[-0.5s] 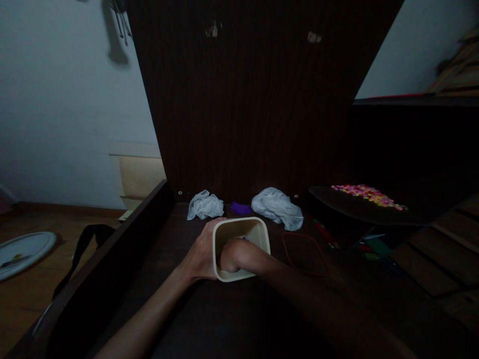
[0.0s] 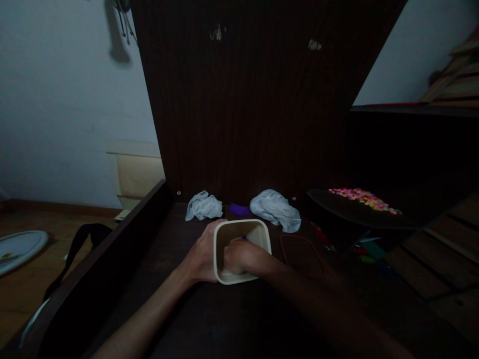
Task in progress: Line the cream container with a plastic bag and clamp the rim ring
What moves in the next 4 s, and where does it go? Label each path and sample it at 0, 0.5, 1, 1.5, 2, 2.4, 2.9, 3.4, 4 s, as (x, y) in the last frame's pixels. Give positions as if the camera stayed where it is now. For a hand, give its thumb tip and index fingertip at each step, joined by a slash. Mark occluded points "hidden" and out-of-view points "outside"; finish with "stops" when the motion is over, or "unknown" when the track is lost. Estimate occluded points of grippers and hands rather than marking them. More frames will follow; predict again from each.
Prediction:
cream plastic container: (242, 250) (243, 254) (242, 253) (239, 252) (238, 250) (229, 241) (220, 248) (221, 250) (213, 235)
purple wiping cloth: hidden (245, 243) (240, 234) (238, 240) (229, 241) (226, 261) (250, 203) (233, 208) (237, 210)
left hand: (231, 274)/(229, 224) (233, 277)/(229, 226) (234, 275)/(228, 226) (231, 276)/(225, 226) (228, 271)/(224, 226) (224, 263)/(222, 222) (216, 274)/(215, 224) (214, 279)/(211, 221) (213, 253)/(206, 216)
right hand: (227, 265)/(228, 268) (227, 268)/(228, 271) (223, 262)/(226, 263) (221, 264)/(224, 267) (218, 263)/(220, 265) (224, 288)/(226, 267) (251, 202)/(246, 190) (238, 207)/(231, 198) (269, 212)/(272, 200)

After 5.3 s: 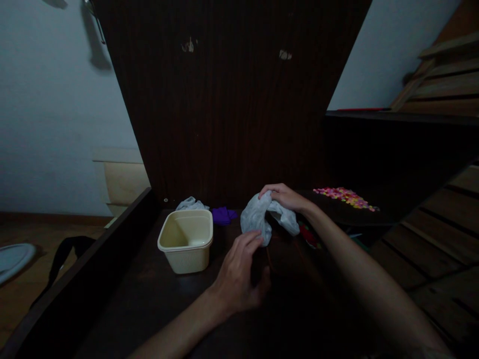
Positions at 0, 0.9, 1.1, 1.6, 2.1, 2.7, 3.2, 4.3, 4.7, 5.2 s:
filled white plastic bag: (263, 217) (260, 230) (268, 238) (261, 230) (257, 230) (256, 230) (252, 231) (260, 230) (263, 233) (255, 225)
left hand: (262, 267)/(264, 238) (256, 224)/(262, 223) (257, 226)/(261, 222) (254, 225)/(256, 222) (257, 220)/(251, 218) (255, 224)/(261, 210) (257, 220)/(253, 221) (265, 220)/(266, 217) (252, 232)/(259, 221) (253, 236)/(254, 229)
right hand: (270, 198)/(260, 199) (274, 222)/(256, 209) (266, 226)/(246, 213) (267, 222)/(266, 226) (272, 215)/(268, 217) (268, 212)/(260, 211) (268, 216)/(268, 221) unknown

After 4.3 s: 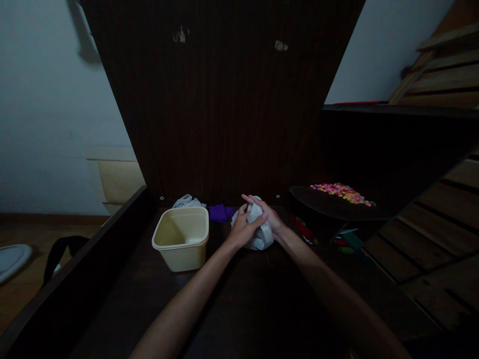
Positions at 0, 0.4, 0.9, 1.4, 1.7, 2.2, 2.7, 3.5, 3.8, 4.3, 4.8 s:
left hand: (262, 216)/(263, 213) (249, 229)/(256, 218) (250, 233)/(251, 225) (248, 216)/(248, 214) (248, 207)/(237, 190) (250, 207)/(238, 202) (255, 212)/(258, 205) (247, 213)/(249, 214) (246, 213)/(251, 207) (255, 215)/(258, 213) (246, 210)/(249, 208)

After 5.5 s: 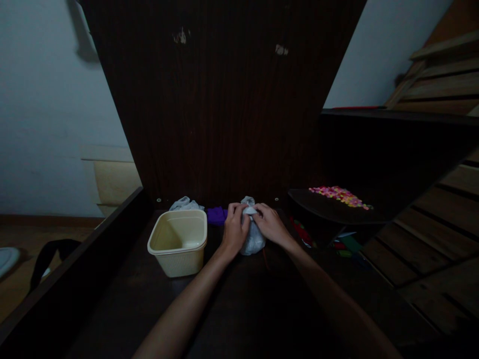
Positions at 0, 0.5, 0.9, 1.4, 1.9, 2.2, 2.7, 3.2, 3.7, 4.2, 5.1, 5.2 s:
right hand: (253, 214)/(247, 214) (255, 210)/(250, 203) (257, 214)/(250, 206) (255, 215)/(254, 207) (257, 219)/(254, 212) (255, 215)/(256, 208) (255, 209)/(254, 208) (254, 213)/(253, 209) (255, 216)/(254, 212) (256, 213)/(252, 210) (255, 208)/(256, 208) (255, 208)/(257, 208)

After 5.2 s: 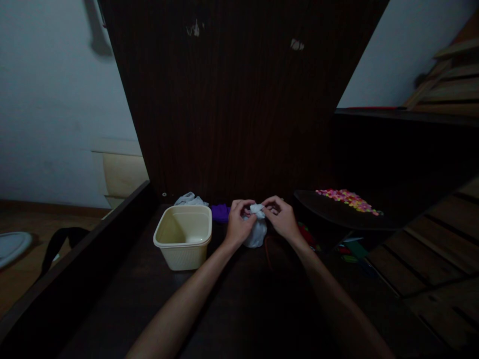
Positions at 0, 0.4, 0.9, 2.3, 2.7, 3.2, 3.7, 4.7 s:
filled white plastic bag: (257, 227) (257, 228) (256, 228) (257, 226) (256, 227) (253, 228) (253, 229) (244, 233)
left hand: (254, 215)/(256, 205) (255, 215)/(257, 212) (253, 214)/(258, 212) (260, 215)/(253, 213) (262, 216)/(254, 219) (263, 220)/(259, 219) (258, 218)/(258, 203) (273, 261)/(286, 245)
right hand: (260, 207)/(262, 207) (261, 208)/(262, 208) (259, 207)/(264, 207) (260, 201)/(263, 202) (260, 200)/(263, 200) (266, 195)/(260, 196) (261, 195)/(262, 197) (249, 246)/(242, 231)

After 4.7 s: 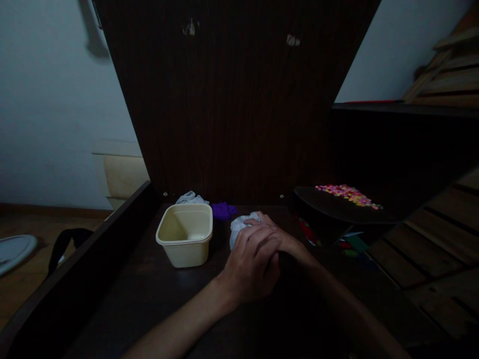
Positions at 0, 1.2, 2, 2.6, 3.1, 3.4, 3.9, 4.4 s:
cream plastic container: (186, 234) (187, 235) (204, 242) (212, 244) (215, 244) (215, 242) (209, 239) (206, 241)
filled white plastic bag: (244, 228) (254, 209) (251, 208) stops
empty white plastic bag: (192, 199) (192, 199) (192, 199) (192, 199) (186, 206) (197, 198) (209, 173) (192, 164)
left hand: (273, 256)/(286, 240) (160, 224)/(169, 208) (203, 266)/(197, 222) (207, 277)/(199, 225) (208, 281)/(201, 226) (208, 279)/(200, 225) (191, 266)/(185, 215) (200, 193)/(190, 160)
right hand: (251, 243)/(243, 228) (259, 214)/(256, 203) (259, 221)/(254, 200) (218, 204)/(220, 200) (204, 205)/(204, 205) (209, 182)/(209, 185) (226, 148)/(230, 153) (219, 136)/(226, 145)

